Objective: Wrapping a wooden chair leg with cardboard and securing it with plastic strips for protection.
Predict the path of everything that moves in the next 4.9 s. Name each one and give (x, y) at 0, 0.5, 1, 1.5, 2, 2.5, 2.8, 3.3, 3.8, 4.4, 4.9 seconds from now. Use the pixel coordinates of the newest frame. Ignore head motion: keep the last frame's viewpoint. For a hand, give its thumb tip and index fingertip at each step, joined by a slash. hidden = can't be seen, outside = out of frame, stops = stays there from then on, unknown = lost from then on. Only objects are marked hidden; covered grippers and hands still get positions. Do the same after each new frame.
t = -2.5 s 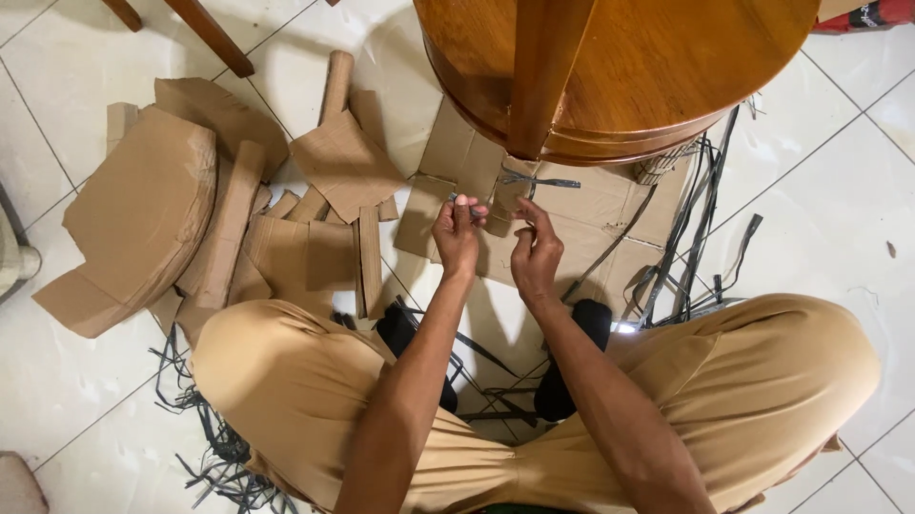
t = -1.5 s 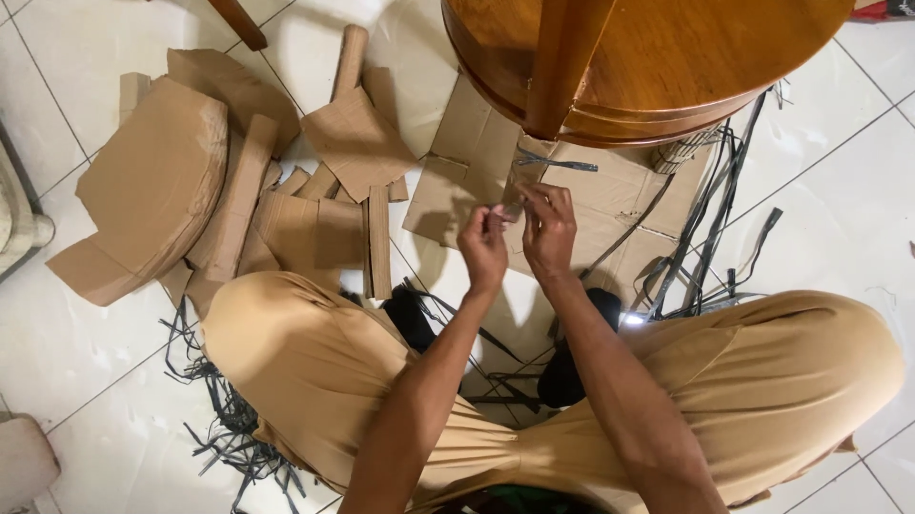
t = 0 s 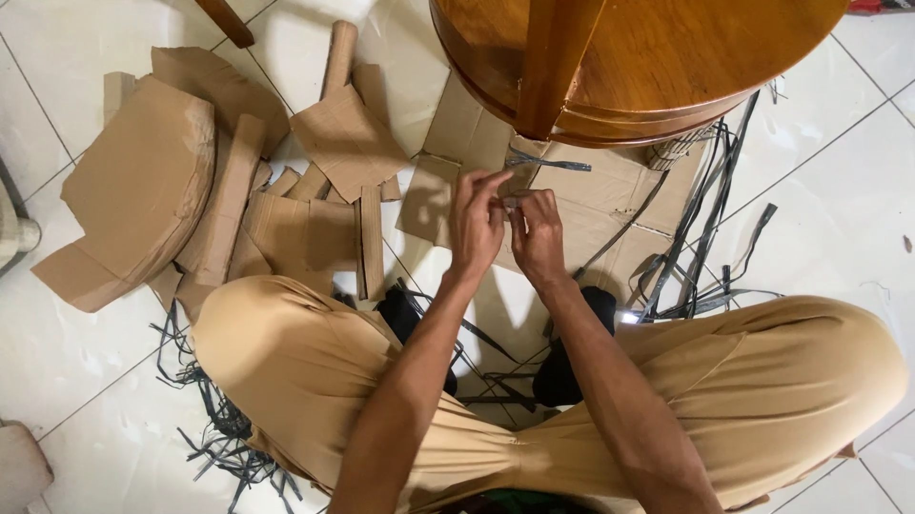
gray plastic strip: (509, 208) (521, 199) (524, 188) (531, 169) (548, 169) (548, 172) (526, 168) (542, 187) (538, 189) (537, 181) (543, 175)
left hand: (495, 195)/(507, 175) (515, 188)/(505, 197) (504, 182)/(508, 189) (466, 154)/(479, 162) (527, 177)/(518, 176) (525, 181)/(520, 182) (522, 177)/(521, 180) (527, 181)/(528, 179) stops
right hand: (506, 202)/(501, 206) (523, 198)/(518, 198) (539, 188)/(533, 185) (587, 163)/(570, 178) (575, 155)/(562, 167) (579, 154)/(566, 167) (547, 179)/(549, 166) (542, 193)/(521, 200) (530, 191)/(527, 202) (535, 185)/(532, 192) (540, 180)/(532, 193)

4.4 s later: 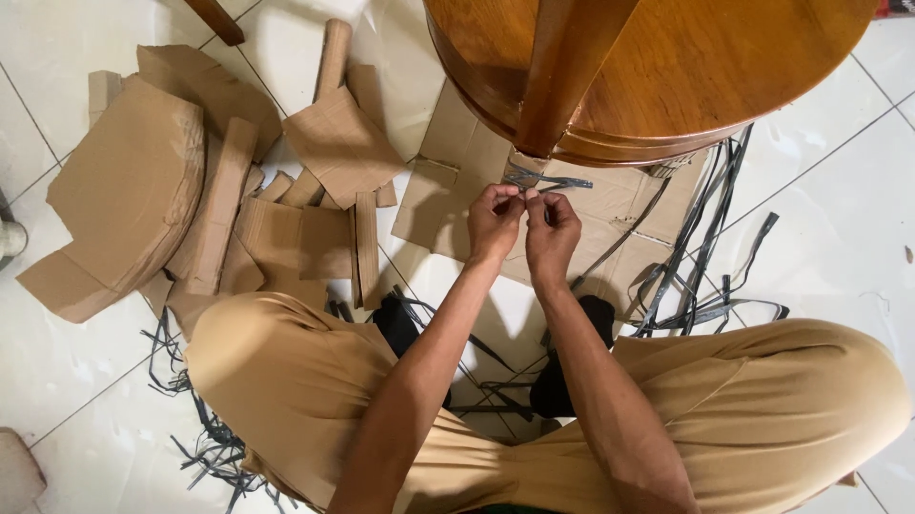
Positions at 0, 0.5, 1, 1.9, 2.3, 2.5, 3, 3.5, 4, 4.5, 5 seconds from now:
gray plastic strip: (535, 190) (542, 185) (529, 189) hidden hidden hidden hidden (566, 183) stops
dark gray plastic strip: hidden hidden hidden hidden hidden (262, 393) outside (521, 243) (563, 188) (541, 187) (529, 225)
left hand: (523, 199)/(519, 192) (525, 197)/(520, 193) (499, 186)/(499, 185) (265, 433)/(270, 426) (259, 397)/(256, 400) (279, 387)/(277, 396) (26, 513)/(92, 470) (498, 340)/(490, 325) (519, 147)/(528, 114) (513, 173)/(517, 172) (510, 189)/(512, 196)
right hand: (533, 195)/(530, 203) (538, 189)/(530, 203) (553, 189)/(541, 197) (412, 300)/(417, 304) (342, 415)/(350, 407) (340, 417)/(342, 414) (334, 424)/(336, 421) (529, 253)/(510, 255) (567, 161)/(562, 160) (581, 175)/(573, 180) (549, 233)/(534, 206)

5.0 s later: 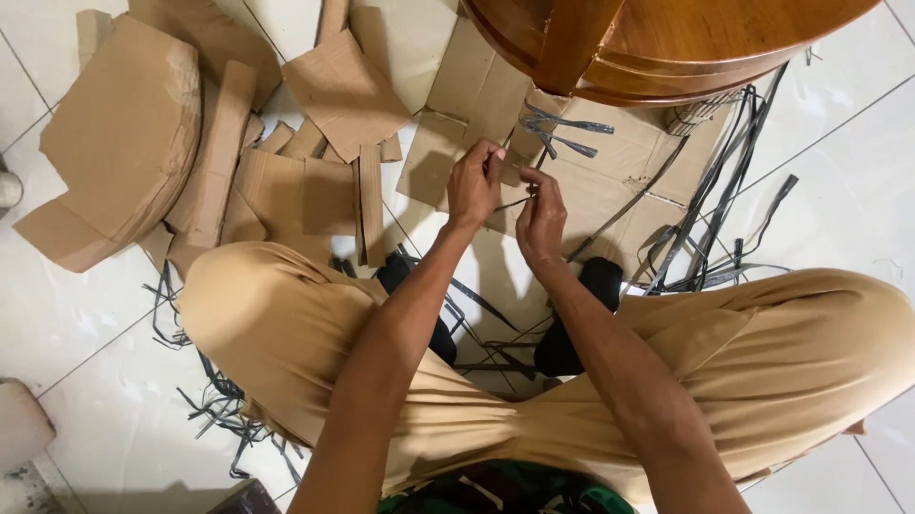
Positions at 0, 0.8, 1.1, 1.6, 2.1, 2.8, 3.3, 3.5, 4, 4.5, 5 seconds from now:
dark gray plastic strip: (518, 188) (524, 172) (512, 160) (528, 174) (534, 171) (531, 150) (542, 154) (540, 154) (537, 156) (540, 168) (536, 173)
left hand: (499, 151)/(501, 159) (529, 196)/(527, 200) (536, 187)/(529, 196) (518, 150)/(516, 155) (531, 149)/(531, 159) (481, 129)/(489, 139) (529, 164)/(531, 164) (534, 159)/(534, 162) (529, 159)/(531, 166) (530, 158)/(528, 157) (538, 162)/(529, 154)
right hand: (537, 197)/(521, 168) (530, 166)/(527, 161) (515, 178)/(514, 161) (530, 167)/(522, 177) (533, 166)/(531, 167) (596, 148)/(578, 157) (588, 146)/(577, 157) (585, 152)/(581, 155) (556, 163)/(555, 170) (535, 173)/(529, 180) (545, 172)/(543, 172)

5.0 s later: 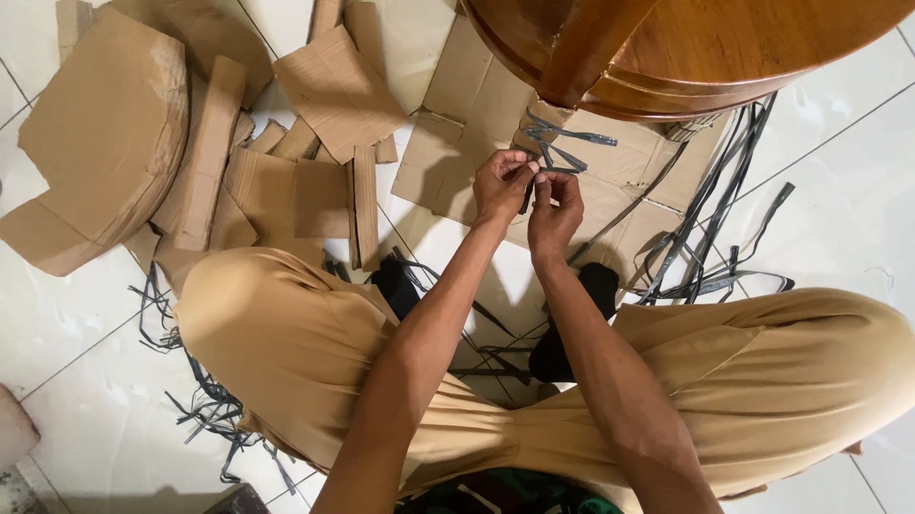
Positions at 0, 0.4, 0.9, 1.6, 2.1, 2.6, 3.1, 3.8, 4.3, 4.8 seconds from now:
dark gray plastic strip: (535, 177) (541, 172) (529, 184) (531, 169) (547, 158) (548, 157) (541, 152) (556, 162) (564, 180) (564, 180)
left hand: (537, 166)/(528, 157) (532, 166)/(528, 158) (529, 170)/(528, 163) (527, 159)/(524, 160) (528, 169)/(523, 160) (531, 167)/(530, 161) (532, 165)/(533, 169) (523, 163)/(520, 163) (516, 199)/(506, 182) (259, 382)/(264, 373)
right hand: (544, 177)/(542, 177) (543, 170)/(544, 175) (537, 161)/(540, 161) (529, 170)/(530, 157) (541, 160)/(535, 163) (543, 161)/(535, 168) (544, 159)/(537, 170) (570, 161)/(562, 166) (532, 170)/(525, 174) (358, 389)/(361, 361)

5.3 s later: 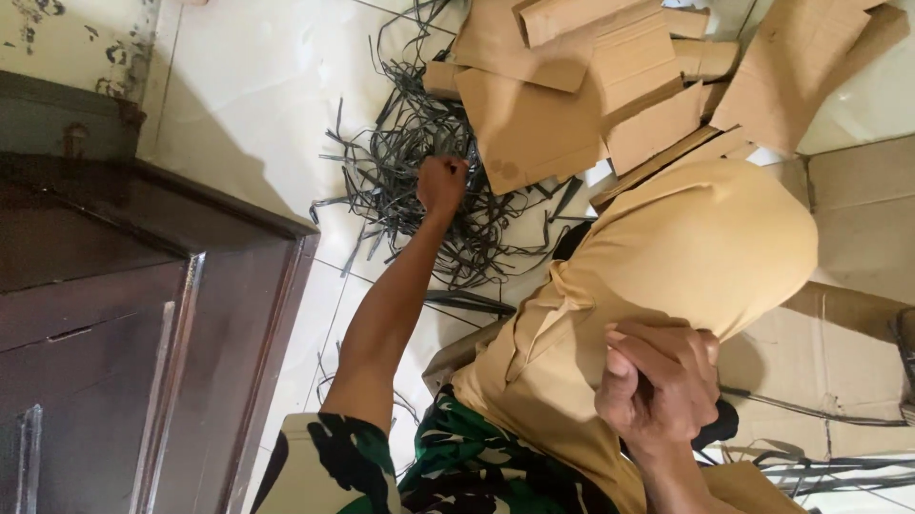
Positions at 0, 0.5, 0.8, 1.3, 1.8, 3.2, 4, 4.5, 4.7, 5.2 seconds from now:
long dark plastic strip: (452, 161) (392, 99) (781, 415) (726, 377) (698, 326) (727, 346) (781, 328) (788, 331) (782, 337) (770, 327)
left hand: (462, 163)/(459, 169) (599, 316)/(600, 304) (802, 408)/(809, 409) (769, 405)/(774, 393) (662, 221)/(691, 252) (827, 254)/(842, 245) (781, 300)/(775, 301) (764, 333)/(757, 334) (782, 305)/(774, 306) (775, 300)/(770, 302)
right hand: (615, 337)/(617, 337) (732, 384)/(704, 323) (852, 335)/(810, 333) (805, 358)/(782, 341) (687, 358)/(654, 374) (805, 356)/(818, 353) (789, 338)/(791, 324) (800, 331)/(788, 327) (804, 334)/(791, 332) (768, 354)/(758, 351)

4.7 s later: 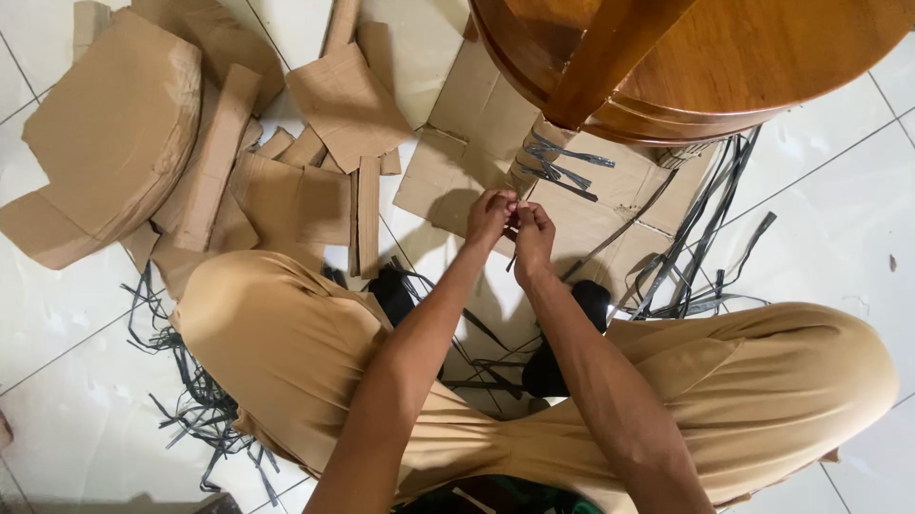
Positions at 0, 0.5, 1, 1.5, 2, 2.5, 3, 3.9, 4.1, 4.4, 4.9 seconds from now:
long dark plastic strip: (519, 214) (523, 209) (539, 185) (540, 176) (495, 199) (525, 173) (524, 182) (518, 221) stops
left hand: (498, 197)/(499, 201) (514, 188)/(517, 191) (509, 160)/(510, 163) (551, 181)/(549, 185) (509, 188)/(516, 196) (473, 154)/(496, 151) (457, 135)/(472, 143) (523, 238)/(528, 233) (524, 232)/(527, 229) (527, 229)/(527, 231) (512, 217)/(507, 206)
right hand: (521, 201)/(512, 209) (531, 229)/(523, 234) (590, 181)/(590, 185) (536, 165)/(531, 167) (514, 229)/(509, 216) (572, 201)/(568, 198) (572, 202)/(567, 200) (530, 227)/(515, 213) (522, 229)/(515, 214) (519, 230)/(510, 231) (521, 227)/(515, 229)

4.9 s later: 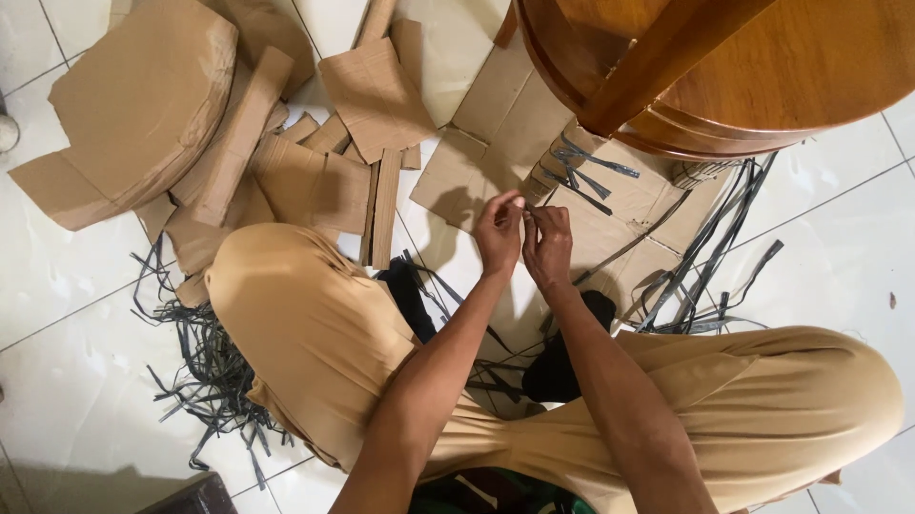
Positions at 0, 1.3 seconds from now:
long dark plastic strip: (528, 206) (551, 197)
left hand: (520, 201)/(516, 190) (541, 189)/(534, 201)
right hand: (527, 211)/(521, 213) (545, 209)/(543, 210)

